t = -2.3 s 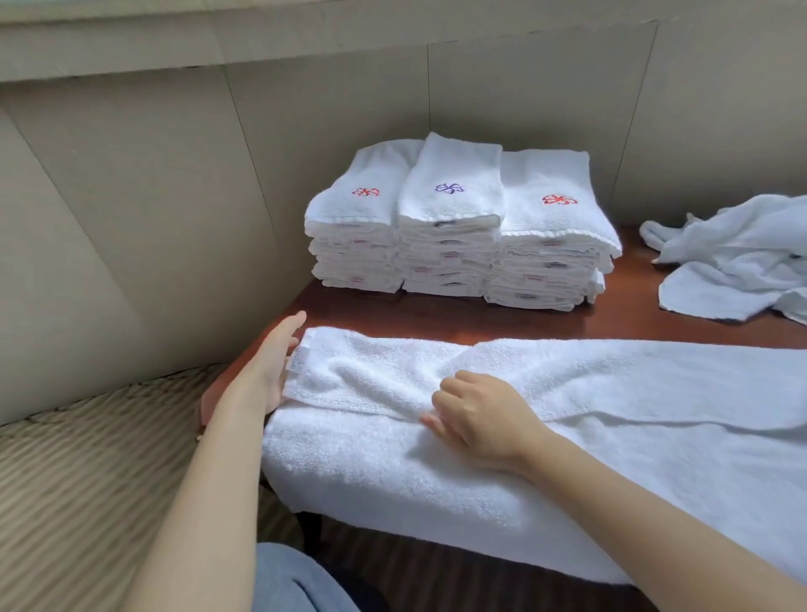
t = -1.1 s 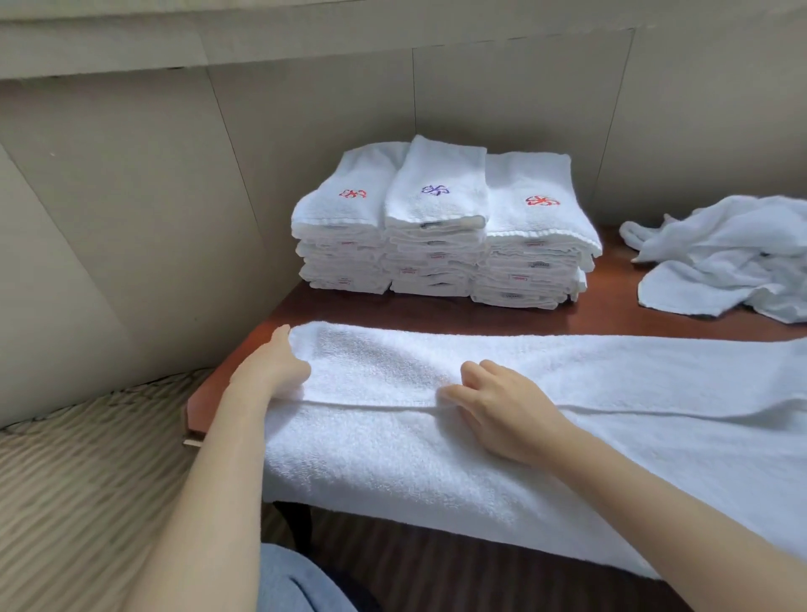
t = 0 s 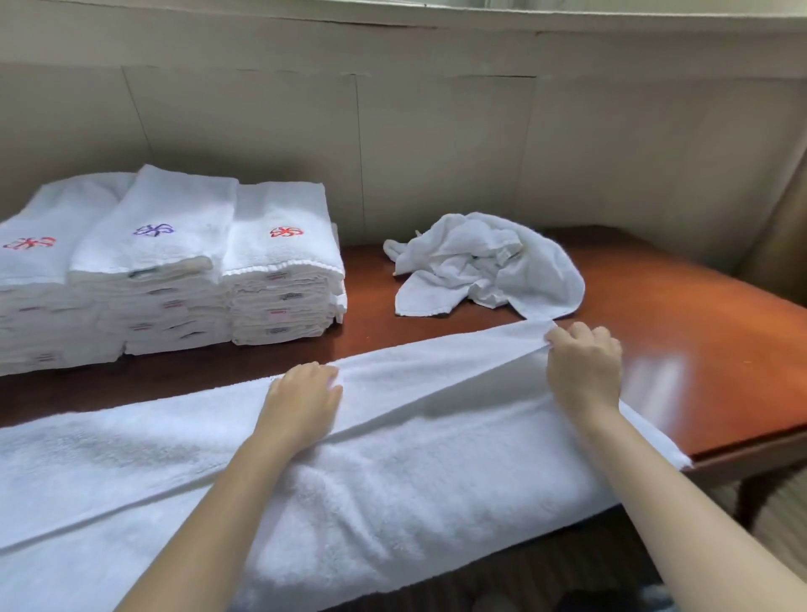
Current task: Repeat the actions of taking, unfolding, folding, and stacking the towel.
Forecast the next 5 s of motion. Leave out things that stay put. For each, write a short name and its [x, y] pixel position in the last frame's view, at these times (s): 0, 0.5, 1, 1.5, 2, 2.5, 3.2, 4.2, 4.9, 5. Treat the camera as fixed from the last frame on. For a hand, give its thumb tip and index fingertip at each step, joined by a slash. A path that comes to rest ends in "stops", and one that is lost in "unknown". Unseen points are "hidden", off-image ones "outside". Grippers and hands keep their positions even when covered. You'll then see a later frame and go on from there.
white towel with pale red flower emblem: [334, 461] [341, 455] [320, 466] [325, 448] [326, 454] [317, 464] [316, 456] [335, 459] [325, 453] [327, 451]
left hand: [332, 378]/[327, 389] [361, 410]/[347, 370] [153, 419]/[146, 418] [215, 398]/[205, 369] [143, 454]/[154, 441] [110, 462]/[113, 479] [266, 403]/[258, 403] [223, 407]/[193, 380] outside outside
right hand: [575, 363]/[563, 355] [571, 366]/[559, 368] [420, 354]/[413, 352] [420, 353]/[415, 342] [333, 403]/[324, 401] [329, 411]/[355, 426] [532, 367]/[515, 360] [309, 394]/[312, 365] [282, 378]/[281, 368] [345, 352]/[341, 330]

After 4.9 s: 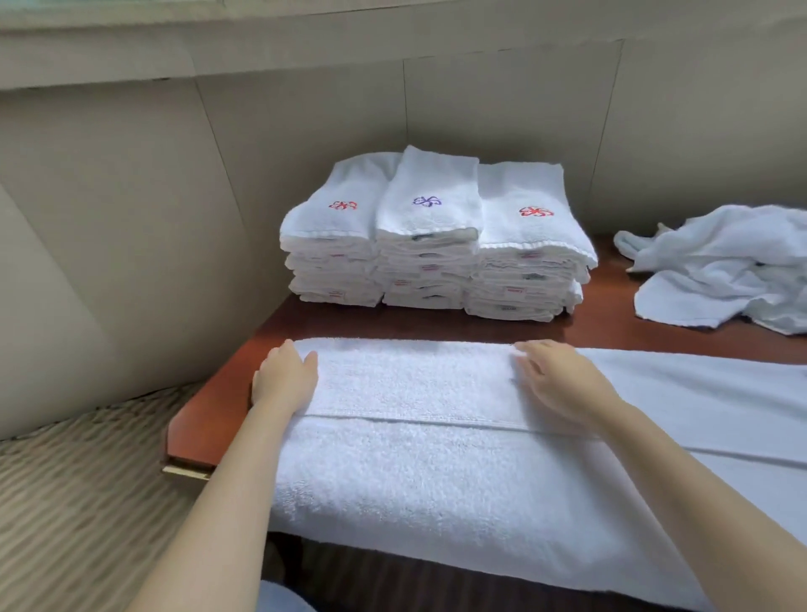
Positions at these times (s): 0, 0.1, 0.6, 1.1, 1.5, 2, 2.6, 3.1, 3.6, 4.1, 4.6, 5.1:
white towel with pale red flower emblem: [555, 442] [557, 440] [549, 417] [537, 423] [545, 423] [552, 423] [551, 422] [548, 421] [539, 421] [547, 422] [580, 428] [572, 437]
left hand: [309, 350]/[284, 340] [299, 352]/[295, 355] [296, 333]/[297, 335] [448, 397]/[438, 359] [462, 385]/[473, 362] [471, 401]/[477, 395] [426, 378]/[446, 368] [476, 364]/[471, 371] [420, 343]/[395, 321] [355, 342]/[330, 327] [331, 370]/[307, 347] [451, 569]/[469, 476]
right hand: [522, 356]/[515, 346] [588, 346]/[581, 321] [593, 330]/[599, 335] [593, 373]/[588, 360] [766, 411]/[758, 396] outside/[783, 412] outside outside [780, 357]/outside [730, 350]/[780, 343] [513, 421]/[507, 382] [524, 511]/[508, 465]

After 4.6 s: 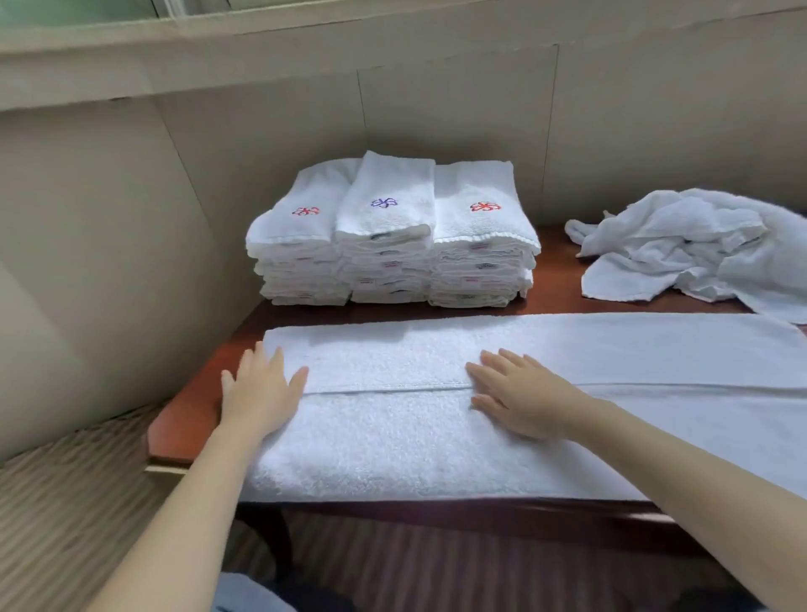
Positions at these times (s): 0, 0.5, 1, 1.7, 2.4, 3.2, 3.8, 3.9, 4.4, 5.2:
white towel with pale red flower emblem: [530, 397] [517, 402] [532, 359] [505, 348] [506, 355] [500, 352] [496, 347] [497, 349] [495, 352] [507, 354]
left hand: [301, 365]/[279, 346] [416, 529]/[430, 447] [264, 375]/[282, 357] [248, 358]/[242, 363] [338, 340]/[305, 336] [493, 327]/[494, 324] [484, 311]/[480, 320] [485, 311]/[480, 318] [481, 318]/[479, 312] [486, 351]/[469, 321]
right hand: [469, 396]/[464, 363] [477, 471]/[465, 434] [497, 326]/[510, 337] [467, 320]/[487, 326] [596, 334]/[585, 323] outside [776, 314]/[795, 327] [783, 318]/[806, 333] [799, 319]/outside [614, 327]/[628, 311]

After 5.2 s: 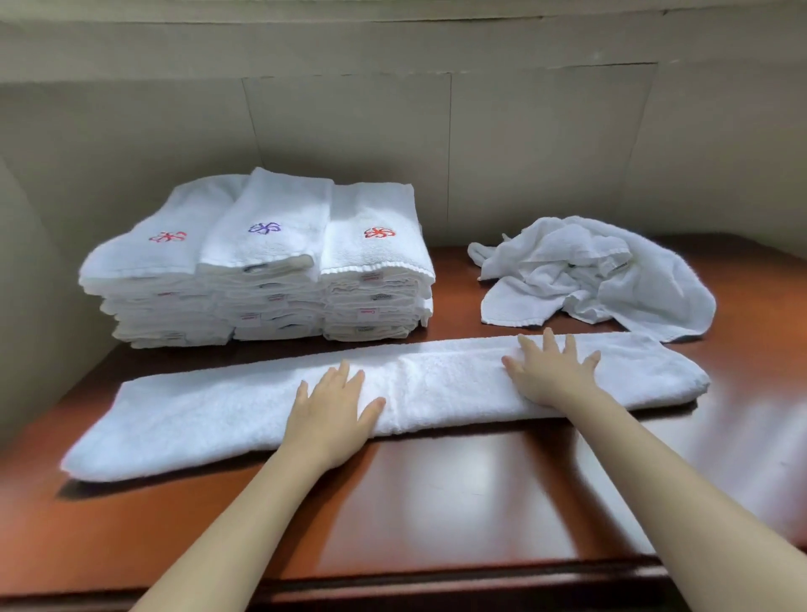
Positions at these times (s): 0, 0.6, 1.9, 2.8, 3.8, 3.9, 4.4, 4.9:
white towel with pale red flower emblem: [403, 391] [406, 388] [435, 385] [468, 372] [473, 384] [479, 386] [493, 389] [491, 389]
left hand: [377, 394]/[361, 359] [147, 417]/[114, 401] [239, 372]/[242, 366] [335, 348]/[326, 380] [361, 364]/[323, 364] [369, 367]/[328, 360] [378, 377]/[371, 398] [384, 392]/[387, 397]
right hand: [506, 356]/[519, 336] [326, 390]/[322, 366] [343, 380]/[364, 363] [499, 326]/[514, 304] [593, 351]/[592, 318] [616, 352]/[616, 319] [623, 365]/[627, 348] [617, 362]/[619, 352]

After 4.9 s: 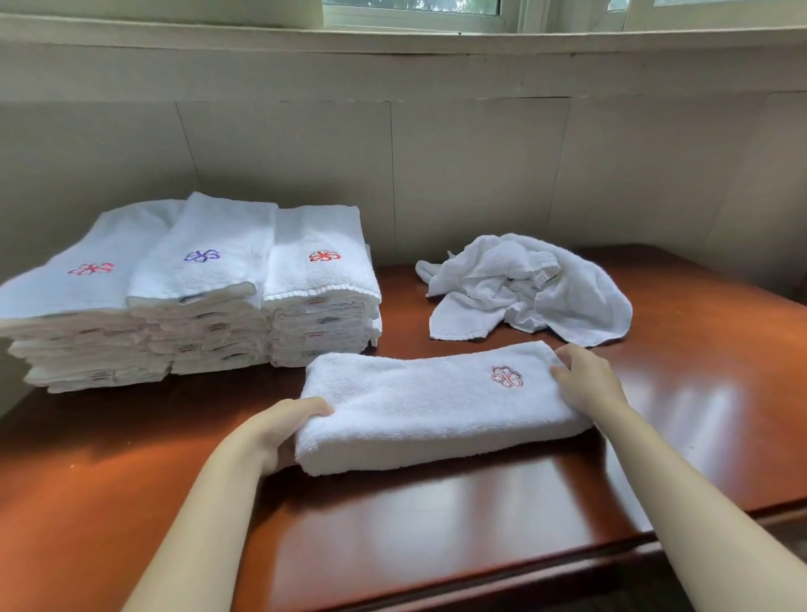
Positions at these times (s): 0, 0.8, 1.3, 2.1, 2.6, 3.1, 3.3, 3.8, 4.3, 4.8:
white towel with pale red flower emblem: [441, 404] [421, 405] [321, 433] [286, 231] [324, 241] [317, 246] [320, 247] [303, 227] [317, 246] [317, 250]
left hand: [335, 416]/[339, 421] [319, 416]/[310, 412] [219, 317]/[218, 303] [206, 60]/[207, 84] [282, 160]/[283, 184] [275, 208]/[268, 210] [287, 223]/[275, 220] [258, 245]/[253, 254] [311, 234]/[313, 228] [322, 233]/[307, 223]
right hand: [554, 368]/[556, 358] [457, 375]/[456, 355] [364, 402]/[384, 395] [320, 83]/[329, 82] [345, 170]/[358, 179] [332, 208]/[333, 212] [335, 221]/[345, 224] [330, 235]/[344, 260] [312, 218]/[317, 231] [320, 219]/[342, 211]

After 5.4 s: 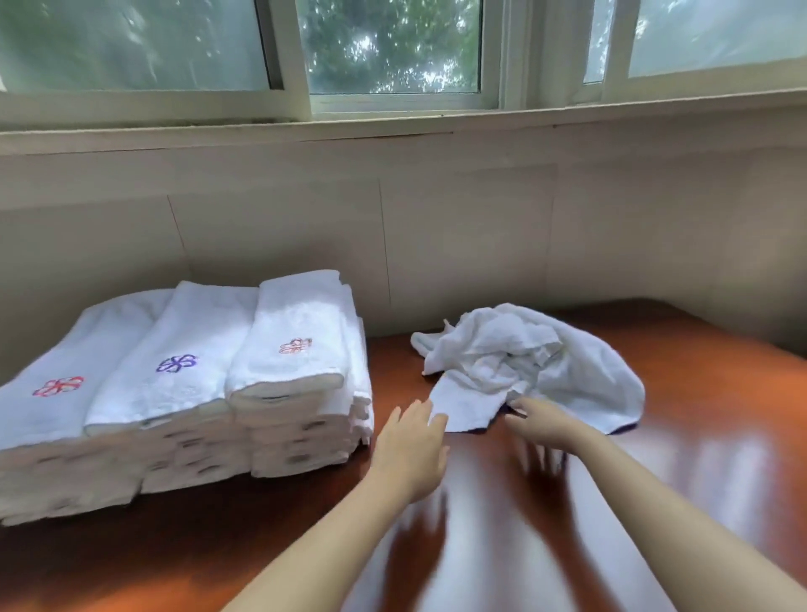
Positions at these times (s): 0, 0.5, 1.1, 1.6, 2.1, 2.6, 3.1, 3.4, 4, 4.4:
white towel with bright red flower emblem: [498, 363] [503, 364] [492, 378] [437, 474] [366, 532] [374, 565] [361, 545] [329, 564] [326, 566] [324, 552]
left hand: [445, 441]/[440, 409] [498, 380]/[486, 355] [450, 442]/[466, 432] [287, 603]/[288, 601] outside outside outside outside outside/[277, 608] outside/[303, 585]
right hand: [506, 416]/[509, 412] [535, 353]/[538, 328] [453, 435]/[481, 453] [355, 596]/outside [427, 568]/[415, 572] outside [541, 564]/[523, 557] [589, 565]/[567, 539] [543, 562]/[523, 518] [613, 499]/[604, 465]

